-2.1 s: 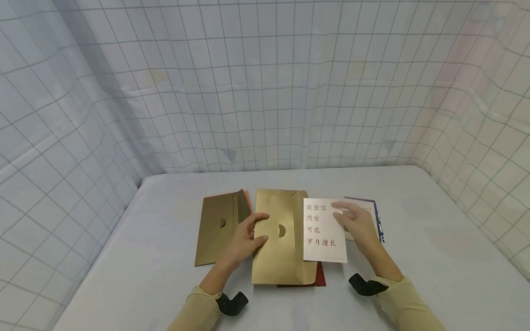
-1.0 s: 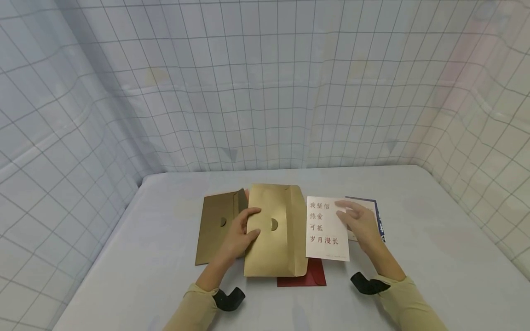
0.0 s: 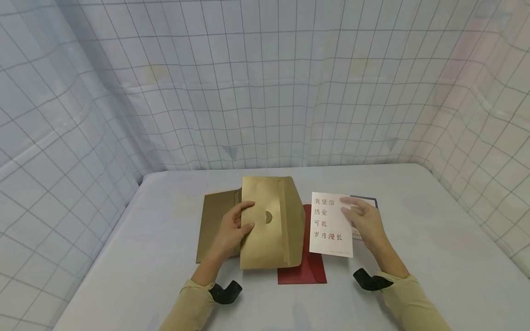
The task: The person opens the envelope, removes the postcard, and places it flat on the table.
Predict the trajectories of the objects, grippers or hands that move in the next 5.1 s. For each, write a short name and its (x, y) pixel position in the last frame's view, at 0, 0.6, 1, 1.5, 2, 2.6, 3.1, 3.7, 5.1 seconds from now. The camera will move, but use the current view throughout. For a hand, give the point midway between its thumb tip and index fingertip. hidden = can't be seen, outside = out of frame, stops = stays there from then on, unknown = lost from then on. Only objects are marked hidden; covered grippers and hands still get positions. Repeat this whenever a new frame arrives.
gold envelope: (270, 223) (268, 223) (264, 220) (261, 220) (255, 218) (247, 216) (234, 213) (224, 213) (218, 220)
pink postcard with red characters: (331, 223) (335, 223) (337, 222) (341, 221) (345, 221) (352, 219) (357, 217) (361, 216) (368, 219)
left hand: (246, 213) (244, 213) (240, 211) (237, 210) (231, 209) (222, 206) (210, 202) (199, 202) (194, 211)
right hand: (334, 203) (337, 203) (340, 203) (344, 204) (348, 203) (356, 202) (362, 202) (365, 202) (374, 206)

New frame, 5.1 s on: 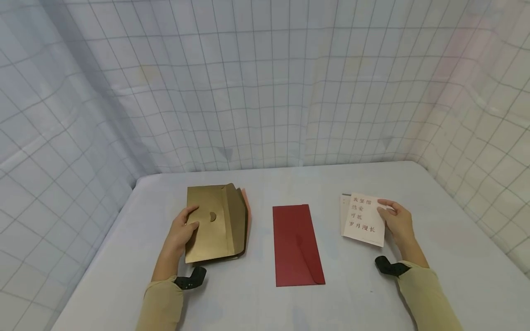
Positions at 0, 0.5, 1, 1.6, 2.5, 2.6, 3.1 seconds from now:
left hand: (189, 215) (190, 216) (190, 217) (191, 218) (202, 205) (208, 204) (246, 217)

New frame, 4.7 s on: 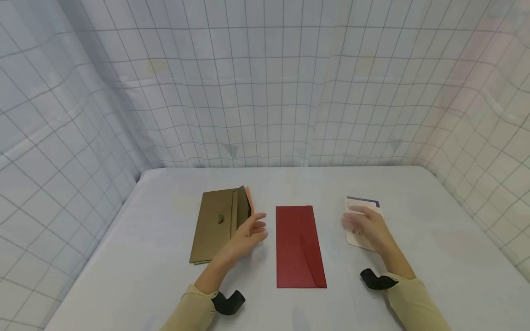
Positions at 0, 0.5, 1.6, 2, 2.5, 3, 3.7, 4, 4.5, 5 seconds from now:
red envelope: (298, 246) (298, 246) (298, 246) (298, 246) (299, 246) (299, 247) (296, 235) (299, 236) stops
left hand: (259, 224) (261, 226) (265, 231) (266, 231) (270, 234) (274, 238) (269, 230) (272, 232) (275, 233) (276, 232)
right hand: (341, 210) (336, 213) (320, 223) (320, 223) (318, 225) (313, 226) (311, 222) (307, 221) (302, 226) (298, 228)

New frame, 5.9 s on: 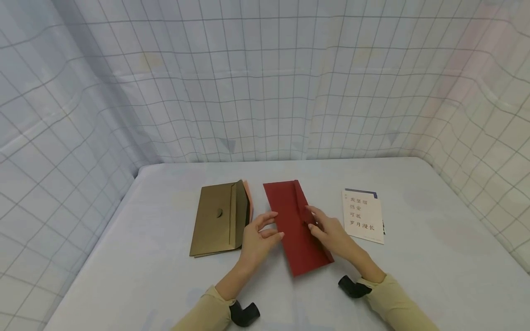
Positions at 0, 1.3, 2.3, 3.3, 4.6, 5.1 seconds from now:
right hand: (300, 214) (320, 199) (313, 206) (305, 210) stops

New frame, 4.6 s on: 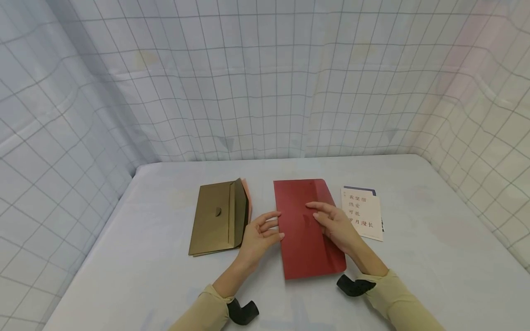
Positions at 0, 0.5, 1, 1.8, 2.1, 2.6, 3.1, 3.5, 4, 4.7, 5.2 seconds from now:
left hand: (275, 224) (275, 224) (275, 225) (274, 224) (271, 221) (270, 221) (269, 221) (269, 221) (268, 221) stops
right hand: (301, 209) (302, 211) (302, 211) (302, 211) (307, 207) (308, 207) (308, 208) (310, 207) stops

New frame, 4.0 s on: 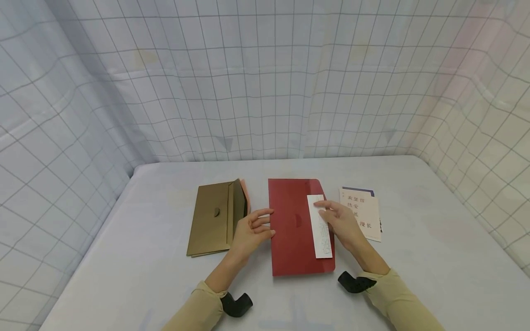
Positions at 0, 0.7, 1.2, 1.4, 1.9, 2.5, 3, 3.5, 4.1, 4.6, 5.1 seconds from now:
right hand: (309, 209) (311, 207) (312, 208) (313, 207) (314, 207) (316, 206) (316, 206) (317, 205) stops

